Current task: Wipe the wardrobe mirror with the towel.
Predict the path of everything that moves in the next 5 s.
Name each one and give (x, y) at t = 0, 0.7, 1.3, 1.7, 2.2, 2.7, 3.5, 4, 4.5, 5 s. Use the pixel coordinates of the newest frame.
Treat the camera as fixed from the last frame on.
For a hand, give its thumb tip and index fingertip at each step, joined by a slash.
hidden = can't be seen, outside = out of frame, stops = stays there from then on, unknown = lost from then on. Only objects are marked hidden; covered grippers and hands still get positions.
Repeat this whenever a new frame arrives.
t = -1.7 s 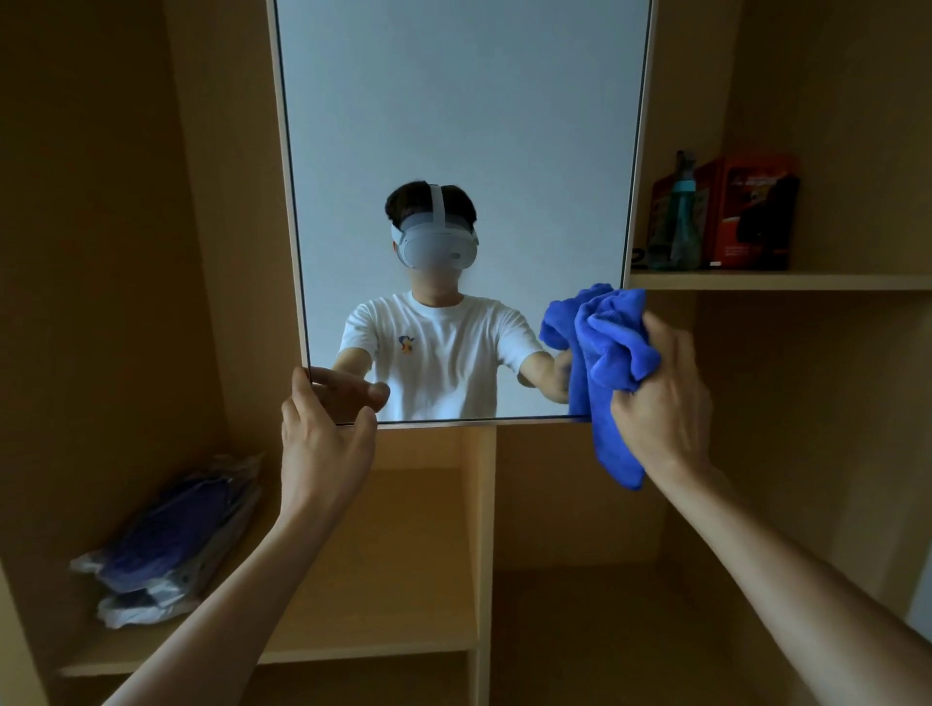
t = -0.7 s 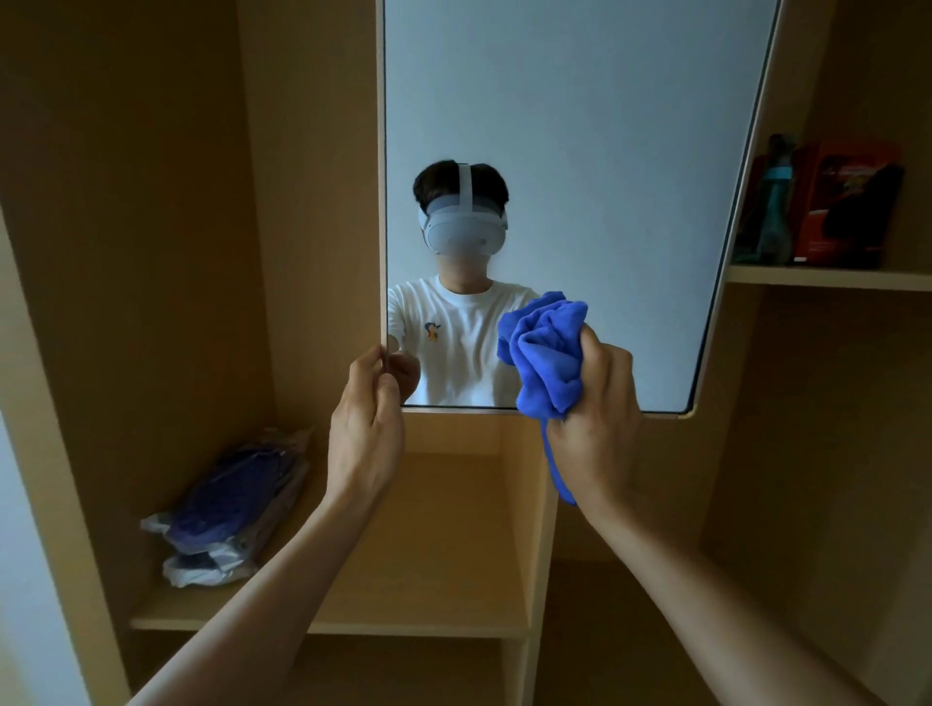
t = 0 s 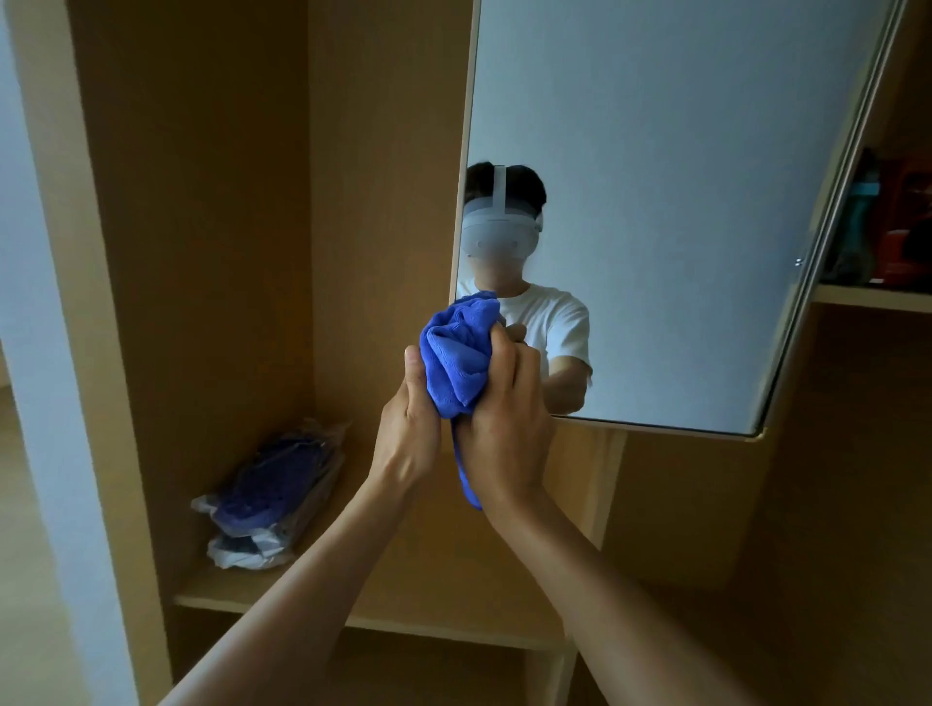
blue towel: (457, 360) (496, 379) (554, 221) outside outside outside outside outside outside outside
left hand: (408, 344)/(463, 351) (437, 334)/(473, 343) (479, 141)/(453, 147) outside outside outside outside outside outside outside
right hand: (459, 373)/(497, 329) (489, 373)/(494, 324) (549, 236)/(543, 179) outside outside outside outside outside outside outside

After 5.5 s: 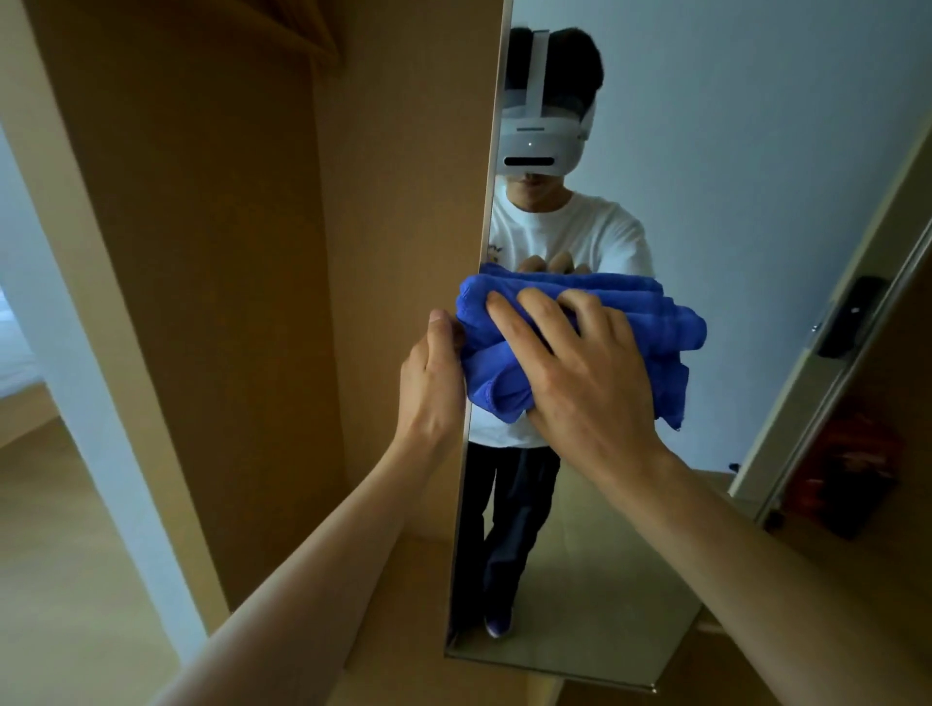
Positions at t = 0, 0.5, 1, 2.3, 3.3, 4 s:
blue towel: (565, 346) (553, 450) (538, 523) (504, 653) outside (607, 484)
left hand: (434, 306)/(485, 337) (436, 376)/(473, 392) (434, 460)/(466, 465) (427, 590)/(453, 588) (443, 580)/(463, 581) (497, 410)/(490, 358)
right hand: (538, 350)/(509, 289) (519, 455)/(497, 405) (502, 531)/(486, 486) (472, 658)/(461, 622) outside/(487, 666) (594, 505)/(570, 430)

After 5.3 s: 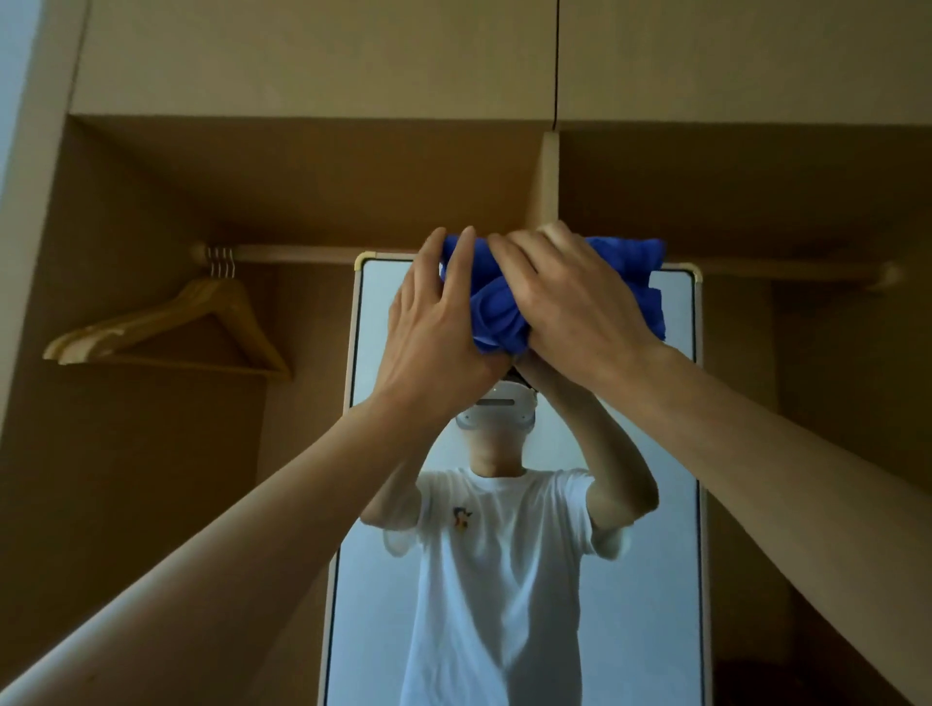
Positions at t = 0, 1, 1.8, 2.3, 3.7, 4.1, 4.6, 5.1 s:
blue towel: (536, 288) (543, 342) (544, 469) (543, 564) outside outside outside outside
left hand: (519, 347)/(465, 233) (487, 391)/(471, 323) (479, 513)/(468, 444) (477, 613)/(467, 532) outside outside outside outside
right hand: (516, 290)/(504, 241) (529, 372)/(524, 311) (532, 480)/(524, 427) (523, 581)/(528, 517) outside outside outside outside

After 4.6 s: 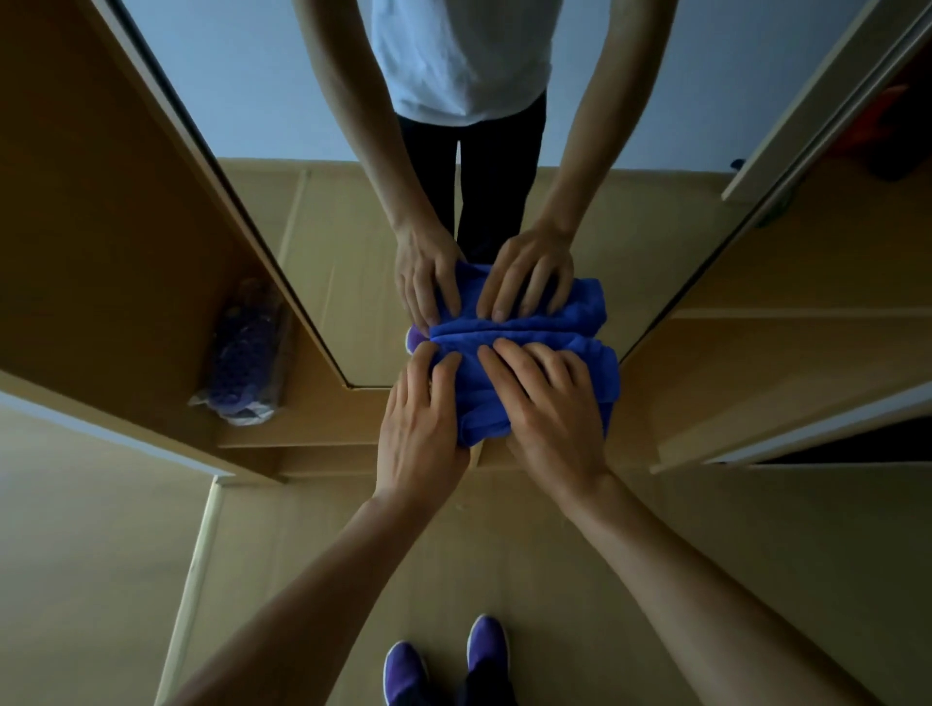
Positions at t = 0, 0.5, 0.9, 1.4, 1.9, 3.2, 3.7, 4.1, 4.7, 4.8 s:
blue towel: (521, 384) (505, 414) (508, 431) (542, 393) hidden hidden hidden hidden hidden hidden
left hand: (456, 431)/(449, 367) (448, 452)/(449, 396) (453, 457)/(460, 405) (481, 441)/(469, 322) unknown
right hand: (505, 383)/(495, 345) (493, 418)/(485, 381) (502, 437)/(486, 398) (514, 404)/(509, 336) unknown

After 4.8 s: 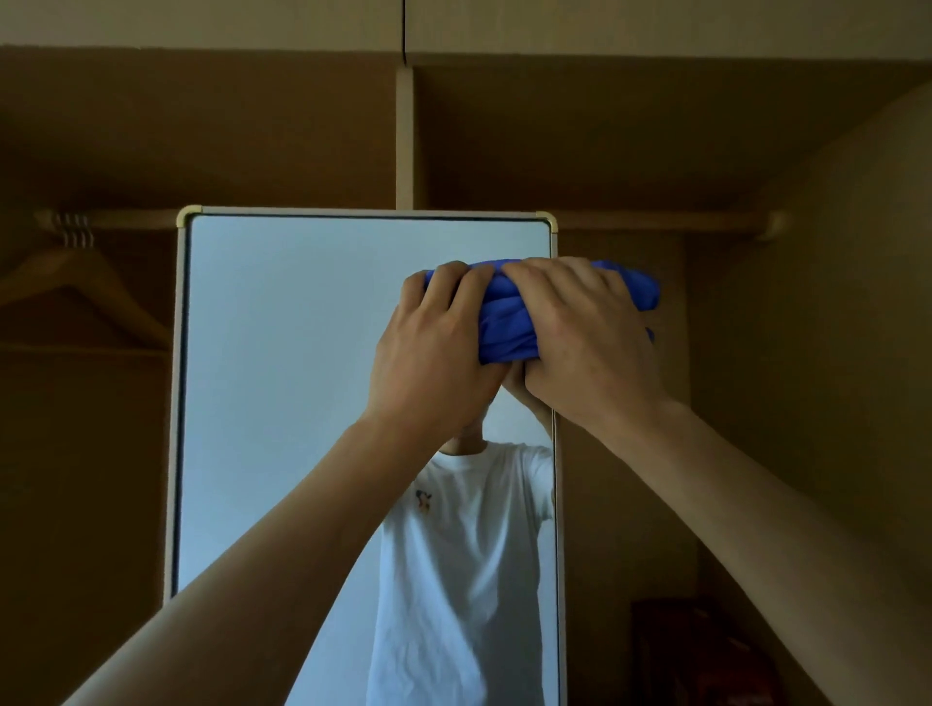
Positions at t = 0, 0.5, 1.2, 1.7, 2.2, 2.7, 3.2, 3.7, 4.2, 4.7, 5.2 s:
blue towel: (530, 309) (532, 428) (532, 602) outside outside outside outside outside outside outside outside
left hand: (502, 348)/(488, 276) (497, 467)/(480, 398) (501, 656)/(473, 568) outside/(470, 702) outside outside outside outside outside outside outside
right hand: (528, 344)/(515, 276) (527, 455)/(520, 393) (528, 620)/(521, 553) outside/(516, 682) outside outside outside outside outside outside outside

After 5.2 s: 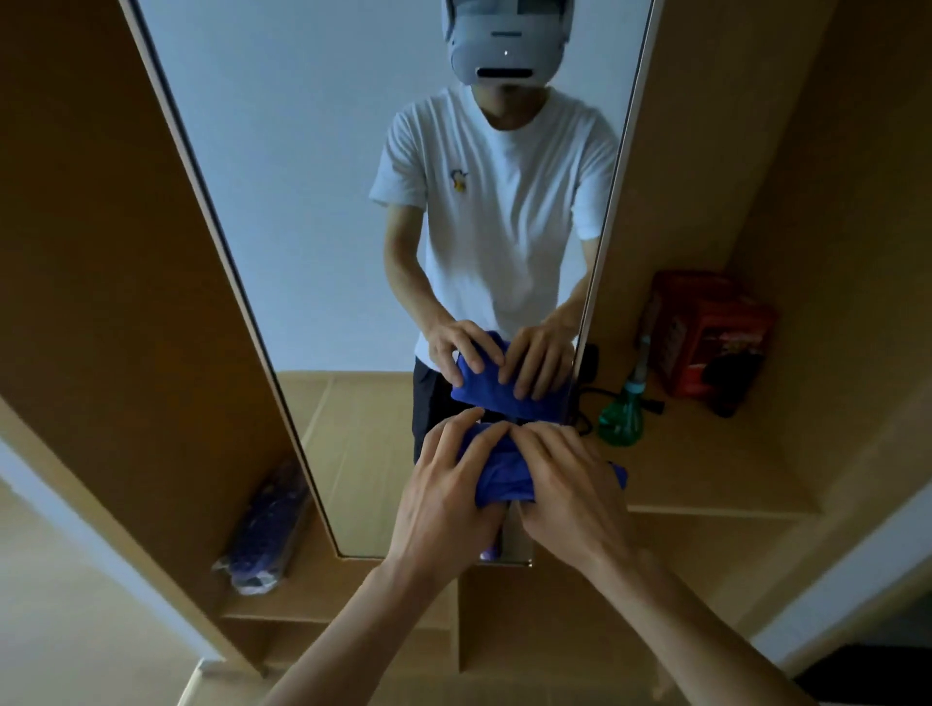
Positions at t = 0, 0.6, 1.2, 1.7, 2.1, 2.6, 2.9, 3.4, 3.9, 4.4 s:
blue towel: (520, 463) (499, 284) outside outside outside outside hidden hidden hidden hidden
left hand: (505, 489)/(503, 427) (469, 322)/(464, 222) outside outside outside outside unknown
right hand: (518, 492)/(509, 438) (506, 325)/(492, 237) outside outside outside outside unknown

